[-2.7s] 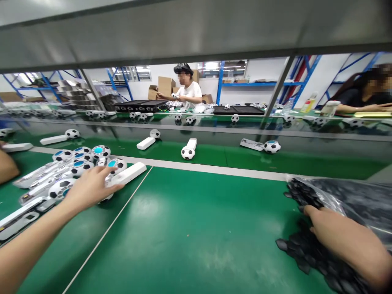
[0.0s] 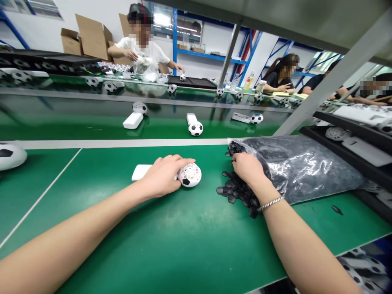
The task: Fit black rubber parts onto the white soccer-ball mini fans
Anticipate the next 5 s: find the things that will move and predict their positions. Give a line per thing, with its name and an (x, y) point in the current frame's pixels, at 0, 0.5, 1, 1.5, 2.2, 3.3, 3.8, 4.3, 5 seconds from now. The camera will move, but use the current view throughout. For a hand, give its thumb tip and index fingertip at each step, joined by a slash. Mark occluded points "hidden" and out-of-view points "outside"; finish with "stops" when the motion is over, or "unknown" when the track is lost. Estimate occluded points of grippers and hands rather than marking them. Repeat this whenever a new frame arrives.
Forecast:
white soccer-ball mini fan: (178, 174) (177, 167) (178, 167) (178, 167) (180, 168) (185, 167) (186, 169) (188, 167) (188, 165)
black rubber pentagon piece: (186, 181) (179, 175) (179, 176) (179, 176) hidden hidden hidden hidden hidden
black rubber pentagon piece: hidden (199, 175) (193, 180) (191, 179) (189, 183) hidden hidden hidden hidden
black rubber pentagon piece: hidden hidden hidden hidden hidden (222, 177) (202, 180) (201, 176) (192, 183)
left hand: (178, 181)/(194, 162) (172, 173)/(193, 160) (194, 188)/(193, 160) (194, 184)/(193, 161) (195, 189)/(194, 165) (184, 190)/(198, 170) (183, 191)/(200, 173) (192, 193)/(199, 172) (194, 189)/(201, 175)
right hand: (235, 161)/(233, 162) (203, 173)/(198, 173) (198, 180)/(195, 179) (196, 179)/(196, 173) (227, 173)/(229, 171) (223, 177)/(223, 179) (208, 177)/(202, 178) (204, 177)/(203, 177) (194, 184)/(199, 183)

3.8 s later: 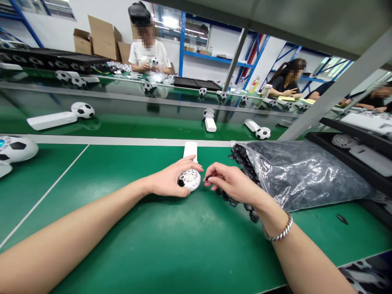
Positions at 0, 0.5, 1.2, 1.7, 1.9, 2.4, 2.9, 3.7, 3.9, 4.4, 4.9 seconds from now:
white soccer-ball mini fan: (190, 169) (191, 168) (192, 165) (191, 166) (190, 165) (198, 169) (196, 173) (198, 171) (197, 166) (193, 167) (196, 176)
black rubber pentagon piece: (206, 180) (205, 177) (196, 183) (194, 184) (194, 182) hidden hidden hidden hidden hidden hidden
black rubber pentagon piece: hidden hidden hidden hidden (220, 190) (209, 178) (200, 179) (194, 182) hidden hidden hidden
left hand: (186, 191)/(204, 173) (195, 193)/(202, 172) (197, 189)/(204, 176) (195, 190)/(202, 172) (198, 192)/(197, 167) (193, 186)/(200, 168) (191, 188)/(201, 170) (195, 186)/(199, 171) (189, 178)/(193, 162) (186, 174)/(190, 158) (188, 184)/(196, 165)
right hand: (211, 178)/(206, 179) (208, 177)/(206, 178) (197, 185)/(202, 183) (212, 185)/(217, 183) (221, 192)/(224, 187) (212, 180)/(207, 176) (205, 181)/(202, 183) (198, 182)/(202, 182) (211, 182)/(214, 181) (210, 183)/(209, 181) (205, 176)/(201, 175)

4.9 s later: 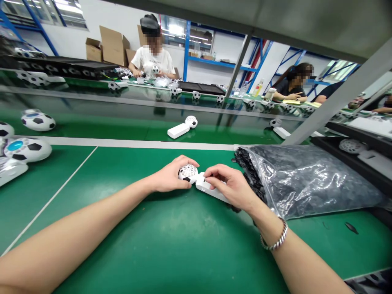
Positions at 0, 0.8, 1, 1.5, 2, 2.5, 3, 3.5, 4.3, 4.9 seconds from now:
white soccer-ball mini fan: (198, 179) (130, 128) (149, 127) stops
white soccer-ball mini fan: (21, 157) (21, 157) (21, 157) (85, 159) (176, 175) (183, 183) (181, 199) (183, 182) (183, 181) (172, 174)
black rubber pentagon piece: hidden hidden (208, 171) (208, 173) (212, 165) (203, 180) (208, 169) (196, 186) (197, 186) (180, 184)
left hand: (190, 186)/(198, 168) (135, 141)/(118, 126) (95, 139)/(61, 120) (117, 161)/(109, 143) (187, 191)/(187, 166) (193, 195)/(193, 170) (183, 209)/(193, 183) (198, 193)/(195, 170) (197, 191)/(193, 170) (174, 182)/(192, 164)
right hand: (207, 179)/(203, 177) (209, 177)/(208, 176) (211, 175)/(210, 173) (209, 174)/(207, 174) (216, 165)/(214, 166) (208, 181)/(204, 181) (214, 171)/(212, 172) (200, 187)/(200, 187) (199, 163)/(198, 160) (206, 157)/(204, 157)

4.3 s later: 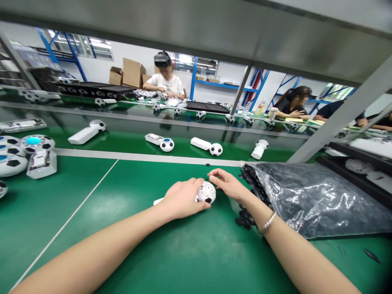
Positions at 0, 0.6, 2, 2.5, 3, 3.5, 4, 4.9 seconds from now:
white soccer-ball mini fan: (195, 195) (185, 187) (183, 186) (197, 186) (197, 187) (198, 187) (199, 188) (198, 183)
black rubber pentagon piece: (208, 200) (192, 197) (191, 196) (201, 196) (199, 197) (198, 198) hidden hidden
black rubber pentagon piece: hidden hidden (223, 183) (220, 193) (213, 201) (211, 202) (212, 204) hidden
left hand: (209, 205)/(205, 185) (187, 195)/(204, 179) (117, 203)/(124, 174) (210, 207)/(213, 182) (213, 206)/(213, 185) (212, 205)/(214, 185) (214, 210)/(214, 186) (203, 204)/(210, 185)
right hand: (210, 178)/(208, 176) (216, 173)/(213, 172) (227, 185)/(223, 183) (223, 194)/(222, 194) (217, 202)/(218, 199) (219, 192)/(220, 190) (266, 186)/(262, 183) (216, 197)/(213, 193)

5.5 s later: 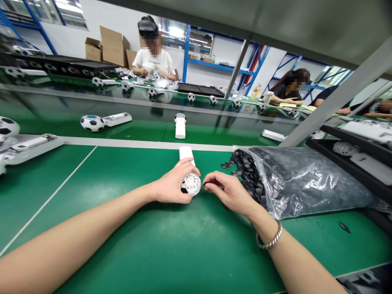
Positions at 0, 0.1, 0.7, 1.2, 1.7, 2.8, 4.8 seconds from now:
white soccer-ball mini fan: (189, 173) (190, 173) (190, 172) (191, 173) (195, 173) (200, 178) (146, 130)
black rubber pentagon piece: (205, 186) (204, 187) (198, 189) (197, 191) (198, 192) hidden hidden
left hand: (187, 196)/(200, 180) (188, 196)/(201, 179) (196, 194)/(201, 180) (196, 194)/(203, 182) (201, 200)/(202, 176) (191, 198)/(200, 175) (57, 153)/(39, 135)
right hand: (209, 185)/(204, 185) (208, 188)/(205, 189) (199, 190)/(201, 188) (198, 191)/(202, 190) (218, 178)/(219, 175) (202, 190)/(199, 191) (224, 192)/(223, 188)

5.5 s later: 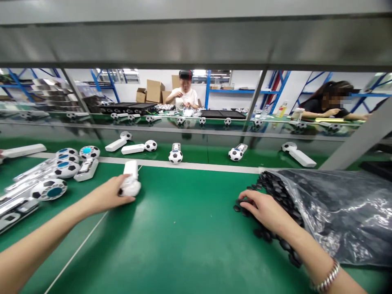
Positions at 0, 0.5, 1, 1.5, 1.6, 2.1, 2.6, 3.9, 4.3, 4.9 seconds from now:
white soccer-ball mini fan: (130, 180) (204, 196) (209, 200) (215, 198) (215, 197) (220, 198) (217, 198) (129, 158) stops
white soccer-ball mini fan: (88, 162) (88, 162) (88, 162) (88, 162) (88, 162) (88, 162) (88, 162) (89, 163) (120, 155) (185, 176)
black rubber pentagon piece: hidden (244, 195) (243, 193) (238, 198) (235, 199) (223, 214) (219, 209) hidden hidden hidden
left hand: (135, 194)/(132, 175) (215, 208)/(211, 191) (206, 209)/(213, 193) (213, 223)/(224, 195) (224, 223)/(224, 197) (226, 227)/(231, 201) (220, 211)/(224, 194) (102, 160)/(97, 161) (125, 158)/(122, 159) (172, 184)/(176, 170)
right hand: (243, 202)/(239, 200) (248, 195)/(242, 195) (246, 194)/(244, 193) (243, 198)/(239, 196) (243, 201)/(234, 199) (228, 216)/(224, 216) (226, 206)/(228, 195) (245, 207)/(243, 205) (245, 203)/(240, 204) (247, 200)/(238, 200)

